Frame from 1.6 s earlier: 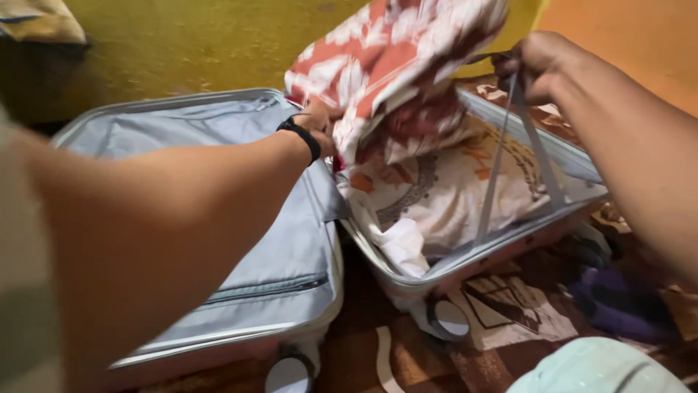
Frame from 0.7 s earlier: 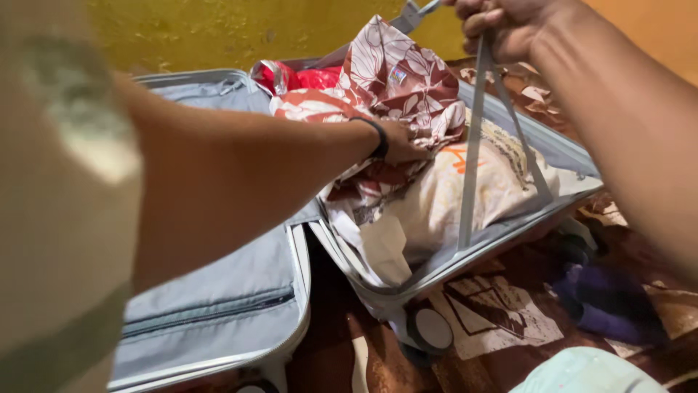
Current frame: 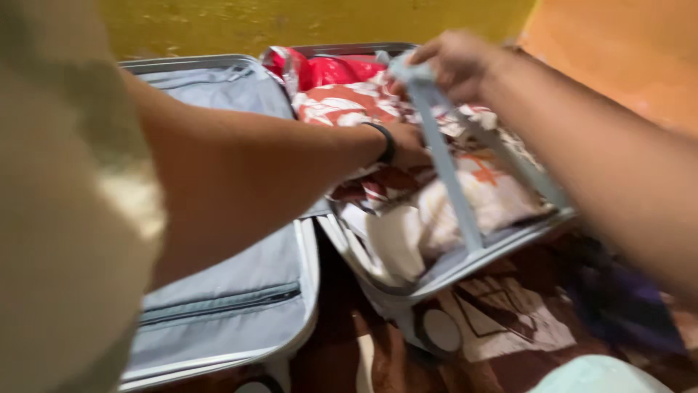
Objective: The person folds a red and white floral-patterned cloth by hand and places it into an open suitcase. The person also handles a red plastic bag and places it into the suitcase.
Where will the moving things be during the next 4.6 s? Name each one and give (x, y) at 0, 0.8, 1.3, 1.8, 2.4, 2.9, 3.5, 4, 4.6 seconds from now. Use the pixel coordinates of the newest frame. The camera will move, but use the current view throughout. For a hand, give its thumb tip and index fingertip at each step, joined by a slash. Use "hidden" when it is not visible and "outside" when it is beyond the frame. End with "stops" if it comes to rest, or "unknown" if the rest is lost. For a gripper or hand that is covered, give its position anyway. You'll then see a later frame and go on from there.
grey suitcase strap: (420, 79) (413, 106) (398, 106) stops
left hand: (432, 162)/(423, 154) (415, 146)/(416, 121) (401, 165)/(406, 136) (388, 186)/(387, 129) (388, 198)/(389, 143) (354, 246)/(376, 180) (393, 175)/(400, 84) (653, 152)/(678, 11) outside
right hand: (417, 58)/(398, 76) (438, 118)/(436, 113) (428, 143)/(431, 127) (416, 156)/(427, 119) (405, 159)/(413, 134) (432, 195)/(428, 167) (453, 215)/(451, 217) (582, 189)/(563, 189) outside

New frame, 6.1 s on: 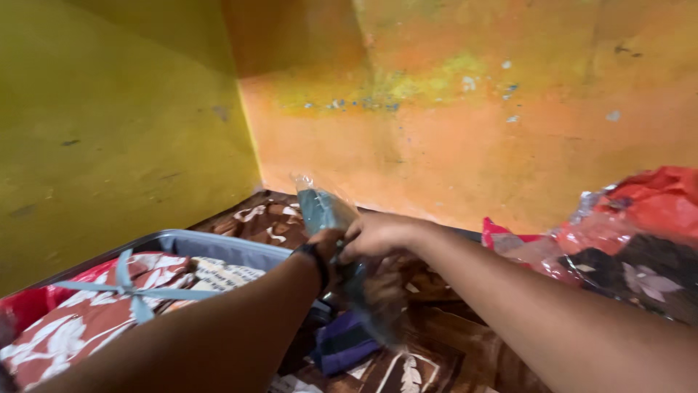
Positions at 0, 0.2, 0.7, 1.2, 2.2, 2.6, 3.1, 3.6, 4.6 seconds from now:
clear bag with teal contents: (349, 262) (355, 304) (376, 298) (376, 298) (376, 298) hidden hidden hidden hidden
clear bag with dark floral garment: (633, 278) (633, 278) (643, 275) (508, 282) (224, 297) stops
red plastic bag with silver lining: (513, 246) (513, 246) (513, 246) (513, 246) (566, 271) (456, 267) (18, 298) outside outside
left hand: (342, 225)/(355, 246) (343, 246)/(336, 252) (456, 257)/(445, 255) (442, 248)/(446, 254) (462, 291)/(502, 289) (439, 232)/(423, 237) (133, 230)/(146, 226) outside outside
right hand: (346, 259)/(346, 251) (386, 259)/(390, 261) (551, 297)/(562, 293) (461, 174)/(463, 177) (523, 287)/(527, 290) (392, 167)/(400, 166) (4, 235)/(26, 192) outside outside

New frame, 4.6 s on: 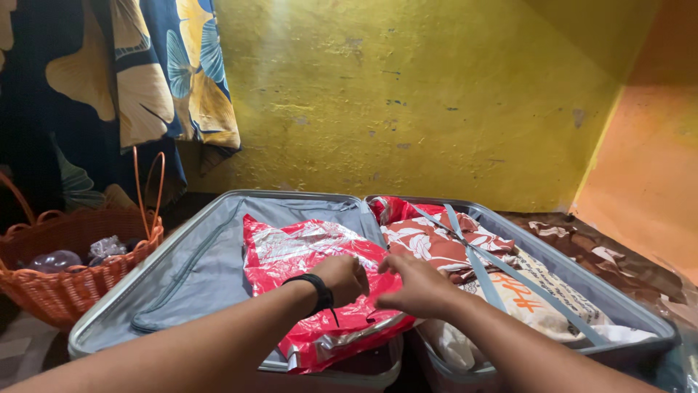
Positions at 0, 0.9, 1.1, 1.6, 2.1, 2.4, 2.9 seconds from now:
red plastic bag with silver lining: (322, 284) (345, 259) (363, 252) (370, 257) (351, 245) (333, 257) (321, 279)
left hand: (363, 292)/(367, 295) (371, 235)/(365, 237) (373, 207)/(367, 209) (355, 238)/(357, 219) (306, 178)/(313, 163) (311, 195)/(323, 172) (361, 319)/(361, 277)
right hand: (379, 304)/(384, 273) (406, 265)/(401, 232) (420, 239)/(417, 230) (439, 218)/(436, 209) (438, 246)/(427, 222) (429, 268)/(413, 240) (445, 279)/(439, 282)

